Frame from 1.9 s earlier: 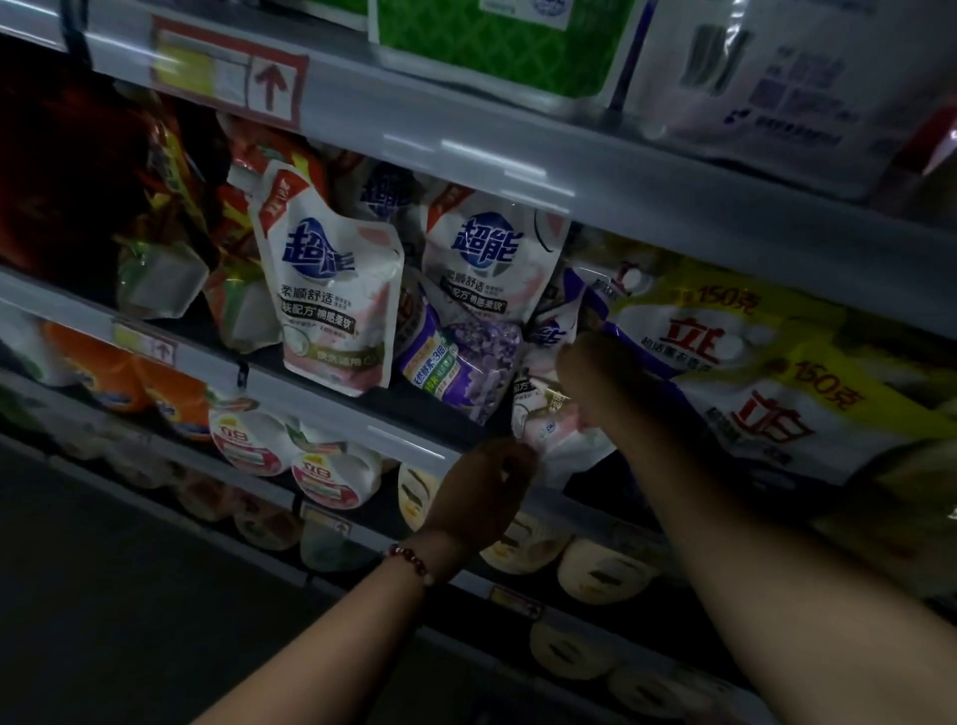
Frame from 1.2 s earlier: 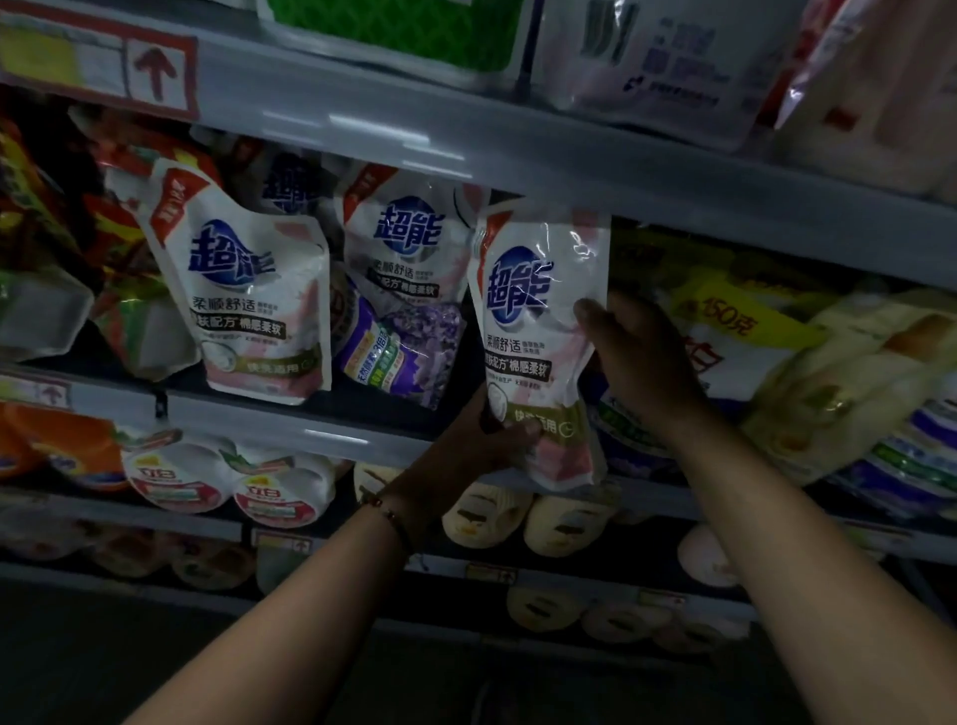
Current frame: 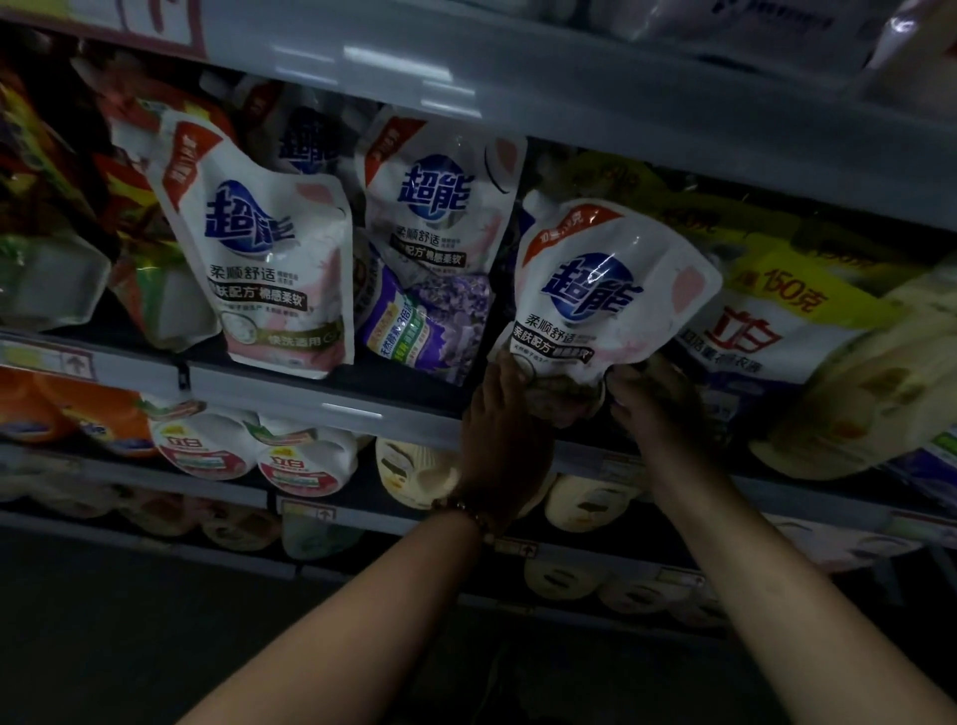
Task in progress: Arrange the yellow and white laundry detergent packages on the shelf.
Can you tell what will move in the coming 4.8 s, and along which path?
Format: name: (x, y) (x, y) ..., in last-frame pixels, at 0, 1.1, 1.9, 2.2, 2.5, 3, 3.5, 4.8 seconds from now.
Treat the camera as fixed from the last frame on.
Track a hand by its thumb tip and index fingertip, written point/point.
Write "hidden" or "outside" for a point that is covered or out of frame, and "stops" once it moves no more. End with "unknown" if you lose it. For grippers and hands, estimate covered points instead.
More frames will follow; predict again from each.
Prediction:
yellow, white and purple Liby detergent pouch: (419, 317) (419, 317) (410, 327) (412, 307) (415, 299) (418, 315) (440, 280) (450, 281)
left hand: (551, 416)/(503, 352) (422, 423)/(395, 352) (397, 432)/(371, 366) (406, 395)/(372, 371) (439, 362)/(441, 374) (432, 374)/(439, 396) (446, 358)/(440, 347) (388, 471)/(352, 398)
right hand: (603, 365)/(601, 342) (427, 368)/(433, 302) (407, 280)/(420, 288) (422, 279)/(437, 293) (430, 282)/(436, 299) (433, 306)/(440, 321) (472, 306)/(473, 319) (434, 481)/(444, 388)

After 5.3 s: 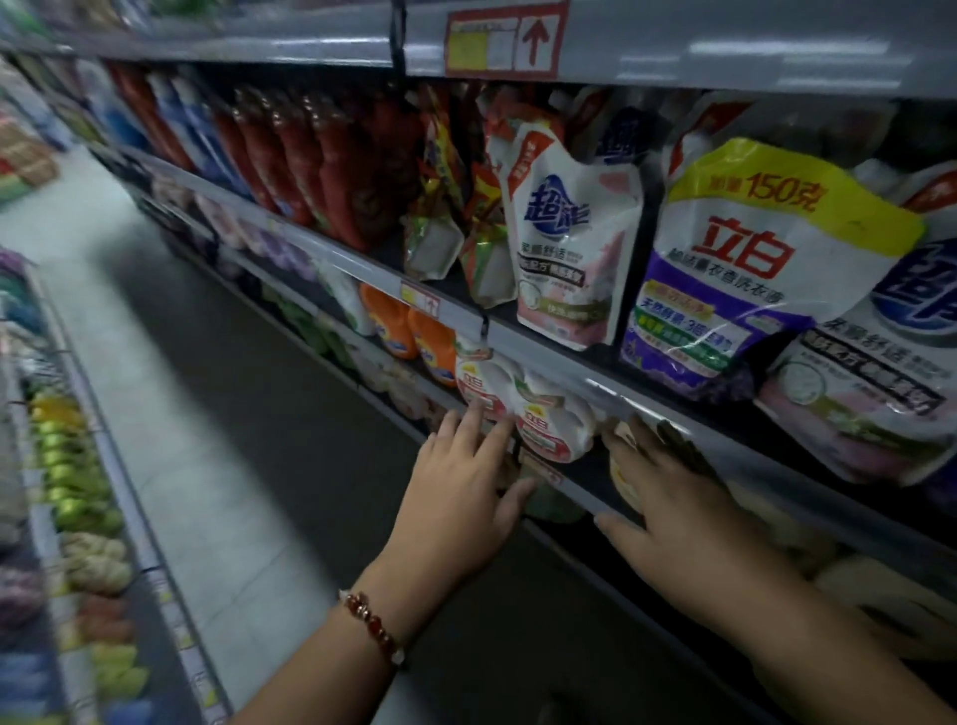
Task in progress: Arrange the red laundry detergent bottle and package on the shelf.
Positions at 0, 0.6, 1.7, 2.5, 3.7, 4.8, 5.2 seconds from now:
red OMO detergent pouch: (432, 232) (432, 232) (414, 231) (396, 214) (384, 191) stops
red OMO detergent pouch: (490, 257) (490, 257) (490, 257) (490, 257) (490, 257) (456, 228) (471, 238)
left hand: (534, 476)/(510, 403) (398, 381)/(383, 328) (396, 265)/(400, 235) (375, 252)/(379, 236) (371, 270)/(359, 213) (403, 269)/(413, 222) (419, 274)/(432, 232)
right hand: (589, 500)/(602, 412) (421, 393)/(435, 331) (387, 220)/(411, 218) (366, 211)/(389, 209) (371, 209)/(387, 199) (438, 256)/(458, 204) (469, 220)/(488, 229)

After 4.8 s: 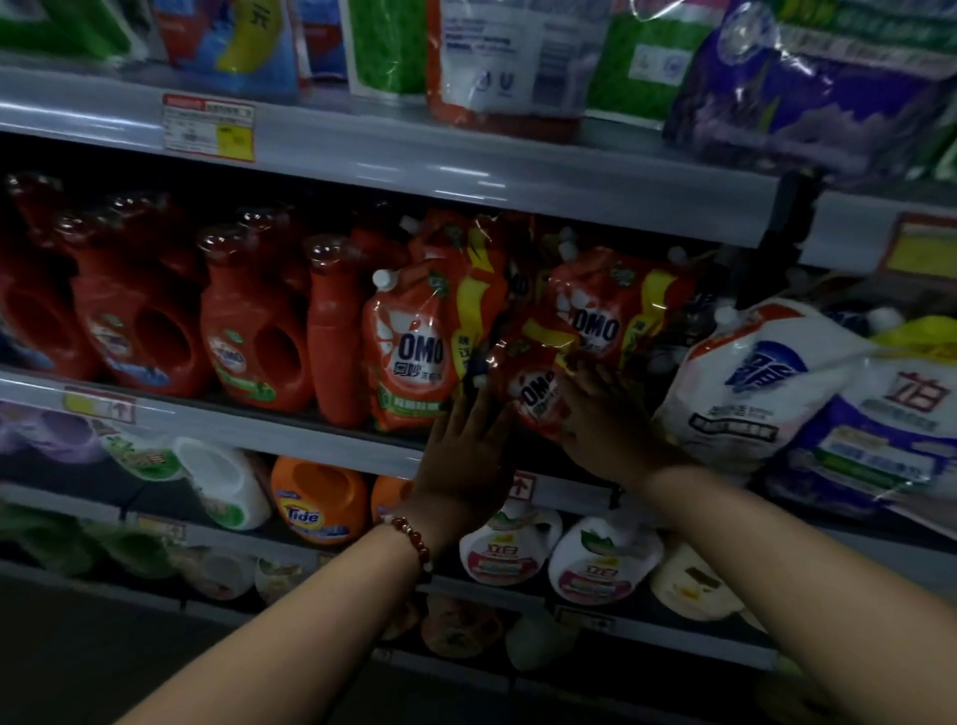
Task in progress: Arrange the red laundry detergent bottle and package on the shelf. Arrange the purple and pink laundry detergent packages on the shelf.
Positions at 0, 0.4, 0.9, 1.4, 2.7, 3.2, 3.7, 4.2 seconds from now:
red OMO detergent pouch: (538, 384) (551, 393) (561, 394) (585, 383) (610, 362) (628, 362) hidden hidden
left hand: (513, 456)/(514, 390) (545, 459)/(537, 398) (556, 441)/(531, 406) (585, 422)/(577, 407) (563, 444)/(531, 378) (434, 440)/(395, 350) outside unknown
right hand: (553, 428)/(561, 360) (564, 375)/(577, 381) (569, 371)/(570, 384) (591, 383)/(604, 394) (585, 449)/(596, 385) (511, 462)/(511, 347) outside unknown

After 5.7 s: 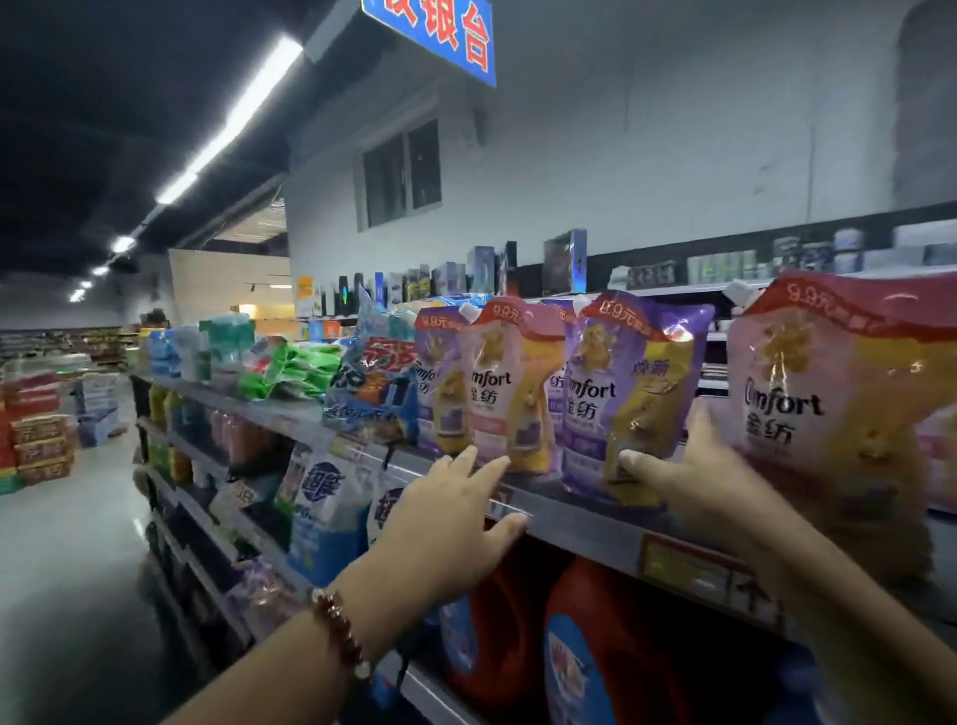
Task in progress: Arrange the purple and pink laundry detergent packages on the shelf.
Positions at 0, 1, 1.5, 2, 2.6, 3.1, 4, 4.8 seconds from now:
purple Comfort pouch: (628, 401) (391, 603) outside outside outside (315, 648) (389, 452) (458, 367)
pink Comfort pouch: (511, 386) (511, 386) (511, 386) (511, 386) (511, 386) (511, 386) (512, 381) (687, 402)
left hand: (529, 508)/(508, 442) (343, 605)/(411, 612) outside outside outside (296, 665)/(313, 648) (385, 451)/(395, 444) (450, 376)/(460, 370)
right hand: (614, 452)/(675, 412) (419, 582)/(430, 598) outside outside outside (307, 705)/(355, 604) (526, 403)/(528, 410) (706, 441)/(711, 451)

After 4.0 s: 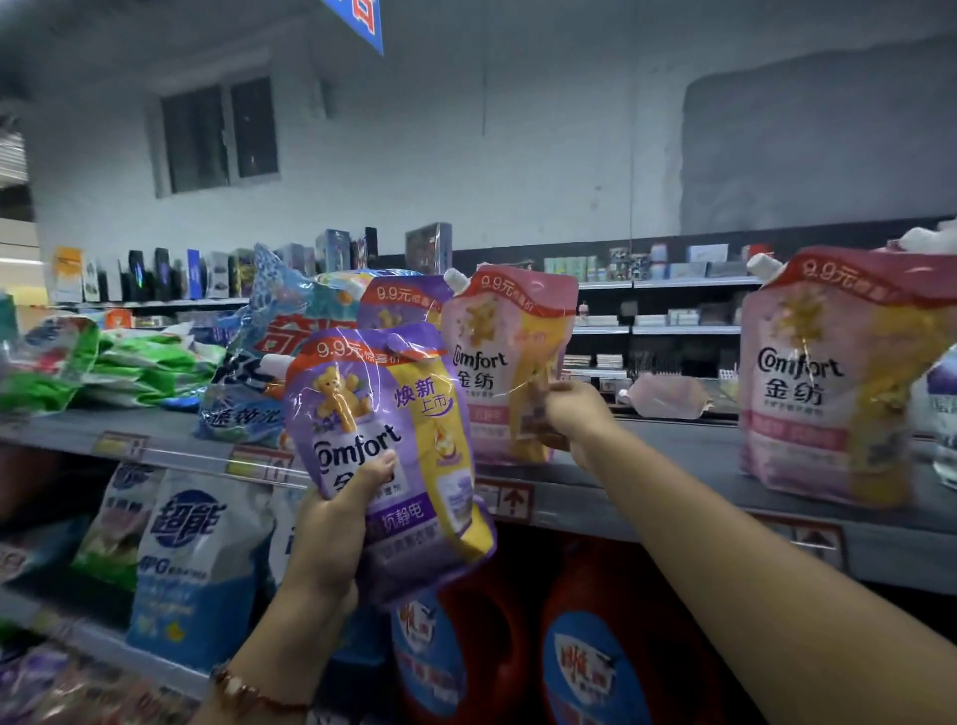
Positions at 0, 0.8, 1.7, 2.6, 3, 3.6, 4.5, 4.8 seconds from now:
purple Comfort pouch: (386, 460) (472, 346) (516, 376) (533, 373) (514, 368) (532, 376) stops
pink Comfort pouch: (505, 363) (710, 374) (694, 375) (694, 375) (694, 375) (694, 375) (694, 375) (708, 383)
purple Comfort pouch: (404, 311) (404, 311) (404, 311) (404, 311) (403, 363) (406, 368) (421, 338) (421, 338)
left hand: (395, 458)/(396, 448) (469, 355)/(468, 350) (468, 328)/(455, 282) (508, 270)/(505, 268) (421, 283)/(414, 295) (428, 286)/(420, 299) (637, 308)/(652, 247) (747, 300)/(750, 240)
right hand: (531, 387)/(530, 395) (746, 410)/(745, 419) (529, 418)/(534, 426) (527, 430)/(550, 427) (486, 303)/(518, 248) (500, 287)/(494, 277) (715, 313)/(718, 232) (878, 297)/(889, 272)

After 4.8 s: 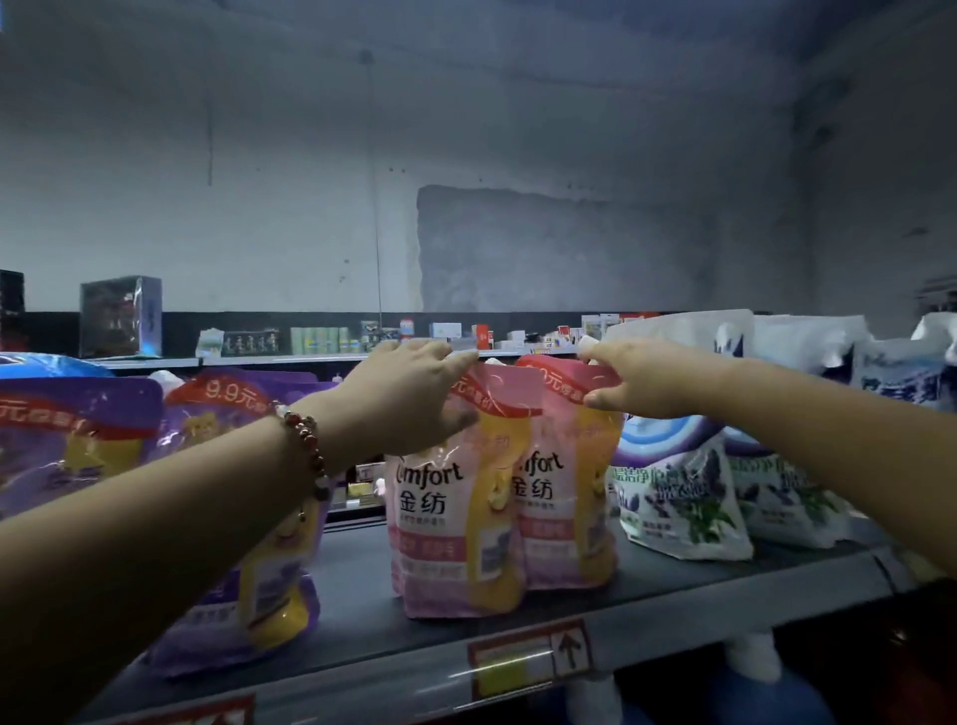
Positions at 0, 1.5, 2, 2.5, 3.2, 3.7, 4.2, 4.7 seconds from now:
pink Comfort pouch: (461, 490) (442, 481) (450, 489) stops
pink Comfort pouch: (565, 471) (602, 463) (602, 463) (602, 463) (589, 468) (597, 466) (589, 468) (580, 470)
left hand: (487, 406)/(483, 345) (437, 354)/(423, 370) (449, 367)/(434, 362) (587, 380)/(575, 323) (567, 348)/(553, 374) (542, 468)/(534, 376) (500, 559)/(441, 458) (533, 633)/(497, 536)
right hand: (578, 399)/(580, 376) (510, 533)/(509, 551) (517, 556)/(508, 559) (630, 503)/(635, 461) (614, 514)/(619, 502) (601, 545)/(619, 483) (579, 566)/(608, 497) (628, 636)/(631, 527)

